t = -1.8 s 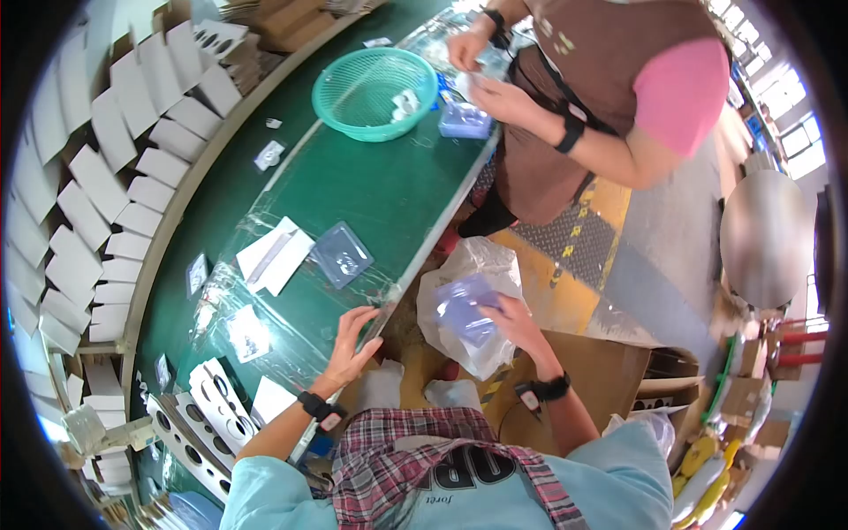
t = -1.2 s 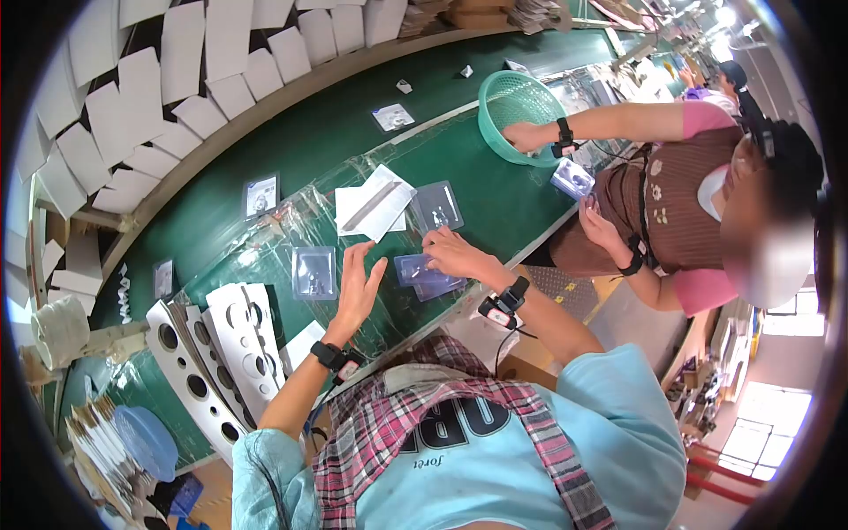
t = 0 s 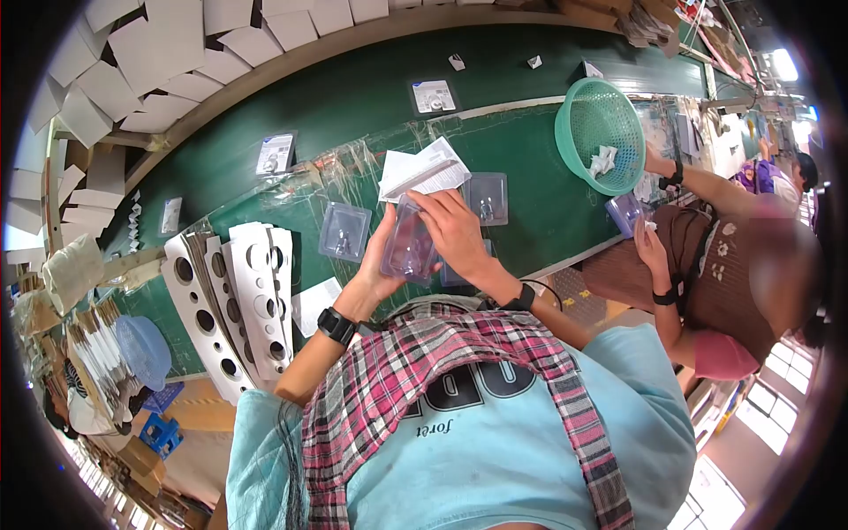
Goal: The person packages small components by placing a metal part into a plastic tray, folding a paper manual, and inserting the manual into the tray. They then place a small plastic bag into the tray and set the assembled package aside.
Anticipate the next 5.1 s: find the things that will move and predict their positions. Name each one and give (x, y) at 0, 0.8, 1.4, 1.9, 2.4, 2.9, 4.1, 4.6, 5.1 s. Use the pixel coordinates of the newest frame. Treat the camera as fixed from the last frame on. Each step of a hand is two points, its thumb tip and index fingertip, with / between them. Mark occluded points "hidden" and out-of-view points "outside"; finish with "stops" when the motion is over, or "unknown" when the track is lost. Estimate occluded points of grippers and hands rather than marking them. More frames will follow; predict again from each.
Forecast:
small stack of clear plastic trays: (409, 242) (407, 241) (412, 246) (377, 235) (374, 228) (364, 217) (393, 208) (411, 216) (415, 202)
clear plastic tray: hidden hidden hidden (355, 145) (331, 108) (304, 118) stops
clear plastic tray: hidden hidden hidden hidden hidden hidden (441, 124) (501, 70) (487, 73)
left hand: (384, 205)/(423, 212) (389, 202)/(420, 211) (393, 208)/(425, 215) (354, 203)/(388, 202) (349, 196)/(388, 195) (331, 188)/(373, 180) (366, 175)/(400, 173) (388, 175)/(426, 180) (386, 165)/(428, 168)
right hand: (425, 217)/(414, 194) (424, 214)/(410, 191) (427, 207)/(430, 205) (410, 127)/(395, 119) (350, 94)/(345, 90) (328, 106)/(324, 99) (459, 126)/(457, 116) (505, 59)/(501, 56) (489, 67)/(487, 60)

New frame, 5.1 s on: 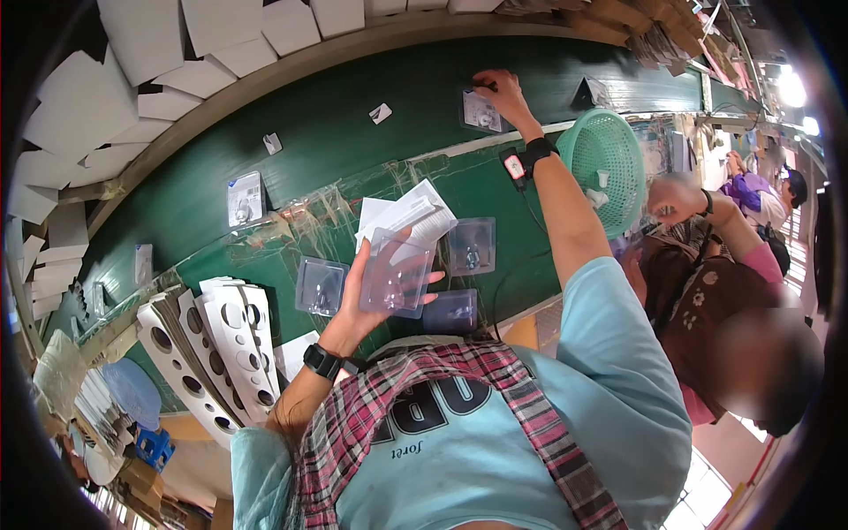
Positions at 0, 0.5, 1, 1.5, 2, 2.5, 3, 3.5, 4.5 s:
small stack of clear plastic trays: (396, 273) (395, 282) (404, 297) (398, 301) (401, 302) (408, 305) (393, 296) stops
clear plastic tray: (481, 109) (462, 184) stops
left hand: (362, 236)/(409, 230) (362, 252)/(407, 249) (372, 273)/(412, 270) (377, 273)/(415, 269) (383, 271)/(421, 271) (390, 277)/(421, 282) (391, 258)/(378, 237) (382, 235)/(380, 230) (405, 258)/(396, 234)
right hand: (478, 89)/(476, 80) (404, 259)/(391, 238) (417, 292)/(410, 275) (500, 209)/(497, 202) (425, 286)/(412, 266) (439, 275)/(437, 272) (441, 242)/(439, 223) (426, 225)/(427, 214) (457, 230)/(450, 234)

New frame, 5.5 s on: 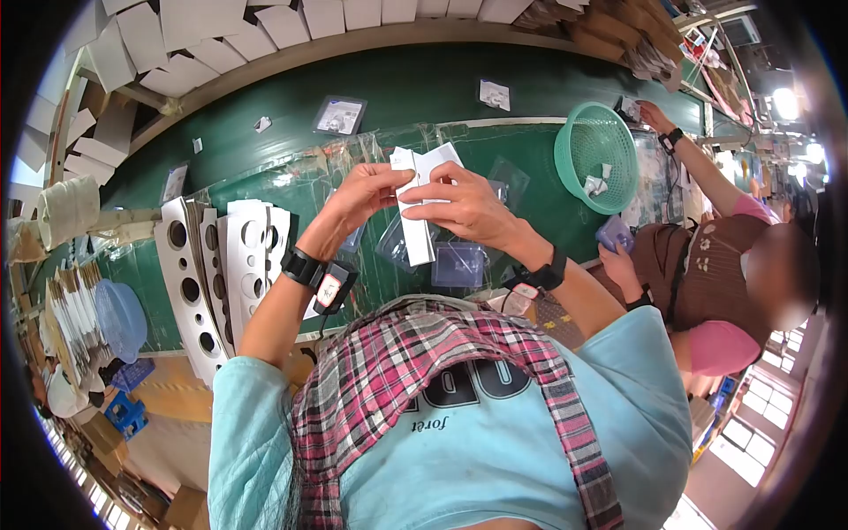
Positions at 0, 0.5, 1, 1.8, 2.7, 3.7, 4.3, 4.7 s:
white paper manual: (412, 209) (410, 179) (419, 174) (415, 175) (386, 169) (400, 189) (408, 184) (408, 185)
left hand: (404, 172)/(404, 181) (410, 169)/(412, 178) (406, 168)/(416, 175) (407, 171)/(411, 180) (376, 159)/(381, 168) (402, 186)/(398, 205) (405, 185)/(404, 174) (402, 193)/(402, 188)
right hand: (426, 223)/(410, 215) (420, 210)/(416, 198) (422, 180)/(429, 169) (420, 186)/(429, 165) (411, 196)/(414, 179) (407, 202)/(415, 196) (407, 199)/(423, 196) (411, 189)/(419, 196)

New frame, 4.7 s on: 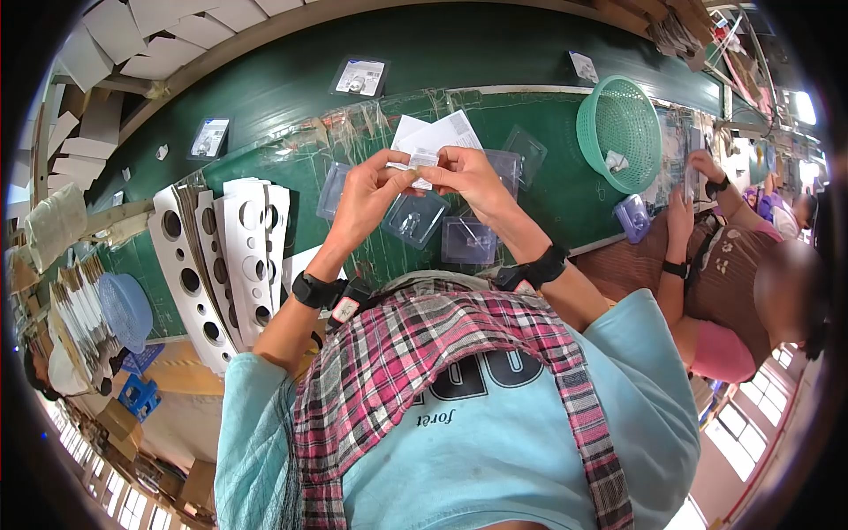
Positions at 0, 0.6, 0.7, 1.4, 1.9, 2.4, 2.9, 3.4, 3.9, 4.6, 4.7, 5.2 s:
small stack of clear plastic trays: (415, 217) (415, 217) (415, 217) (415, 217) (415, 217) (415, 217) (374, 191) (336, 179) (308, 200) (304, 195) (302, 192) (290, 176)
white paper manual: (417, 163) (415, 183) (414, 182) (420, 189) (396, 207) (378, 257) (370, 252) stops
clear plastic tray: hidden hidden hidden hidden hidden hidden hidden hidden (233, 113) (209, 127) (208, 128) (174, 133)
left hand: (411, 174)/(412, 167) (400, 179)/(406, 176) (398, 176)/(406, 172) (409, 179)/(409, 185) (390, 197)/(391, 204) (378, 251)/(377, 249) (339, 155)/(404, 166) (300, 153)/(351, 150) (273, 171)/(316, 165) (272, 173)/(316, 167) unknown
right hand: (421, 168)/(430, 175) (429, 177)/(423, 171) (429, 171)/(424, 172) (423, 186)/(427, 190) (427, 195)/(435, 189) (435, 208)/(441, 205) (403, 164)/(399, 153) (352, 157)/(337, 137) (283, 93)/(285, 96) (226, 110)/(228, 102) (225, 110)/(226, 101) (249, 118)/(250, 118)

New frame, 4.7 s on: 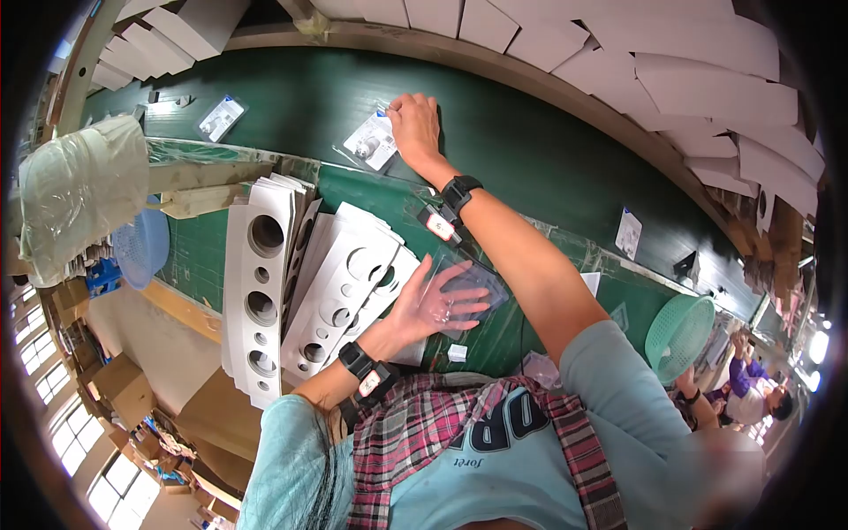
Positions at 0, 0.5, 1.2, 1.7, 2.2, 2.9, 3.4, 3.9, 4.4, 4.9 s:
small stack of clear plastic trays: (449, 292) (453, 277) (511, 299) (504, 288) (514, 307) (562, 278) hidden hidden hidden hidden
white paper manual: (457, 354) (457, 354) (457, 354) (457, 354) (457, 354) (457, 354) (457, 354) (457, 354) (475, 361) (573, 281)
clear plastic tray: (372, 139) (366, 162) stops
clear plastic tray: hidden hidden hidden (584, 275) (585, 211) (598, 245) stops
clear plastic tray: hidden hidden hidden hidden hidden hidden (691, 283) (673, 293) stops
clear plastic tray: hidden hidden hidden hidden hidden hidden (581, 408) (581, 408) (565, 404) (560, 400)
right hand: (388, 117)/(395, 106) (446, 182)/(442, 178) (535, 278)/(538, 259) (584, 261)/(583, 250) (597, 185)/(590, 177) (544, 310)/(556, 291) (661, 270)/(667, 271) (657, 286)/(661, 284) (551, 407)/(578, 399) (555, 401)/(563, 395)

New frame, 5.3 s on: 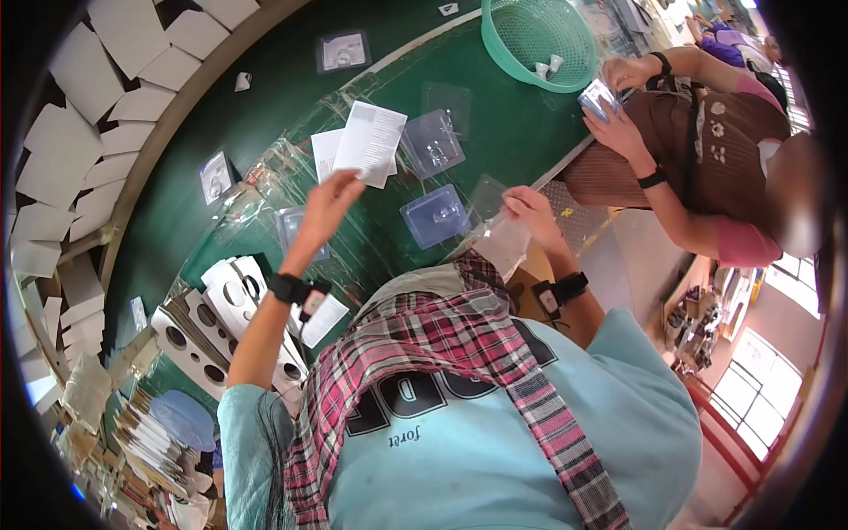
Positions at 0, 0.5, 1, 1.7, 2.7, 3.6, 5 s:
white paper manual: (368, 143) (368, 143) (368, 143) (370, 143) (352, 154) (356, 150) (357, 146)
clear plastic tray: (490, 203) (394, 205) (376, 165) (475, 104) stops
left hand: (358, 185)/(357, 174) (342, 166)/(405, 171) (325, 144)/(374, 134) (348, 171)/(330, 155) (317, 159)/(313, 145) (324, 170)/(317, 164) (342, 163)/(341, 154)
right hand: (509, 200)/(503, 195) (405, 169)/(399, 160) (382, 185)/(383, 165) (475, 127)/(481, 112) (394, 158)/(387, 156) (387, 150)/(395, 142) (376, 150)/(375, 144)

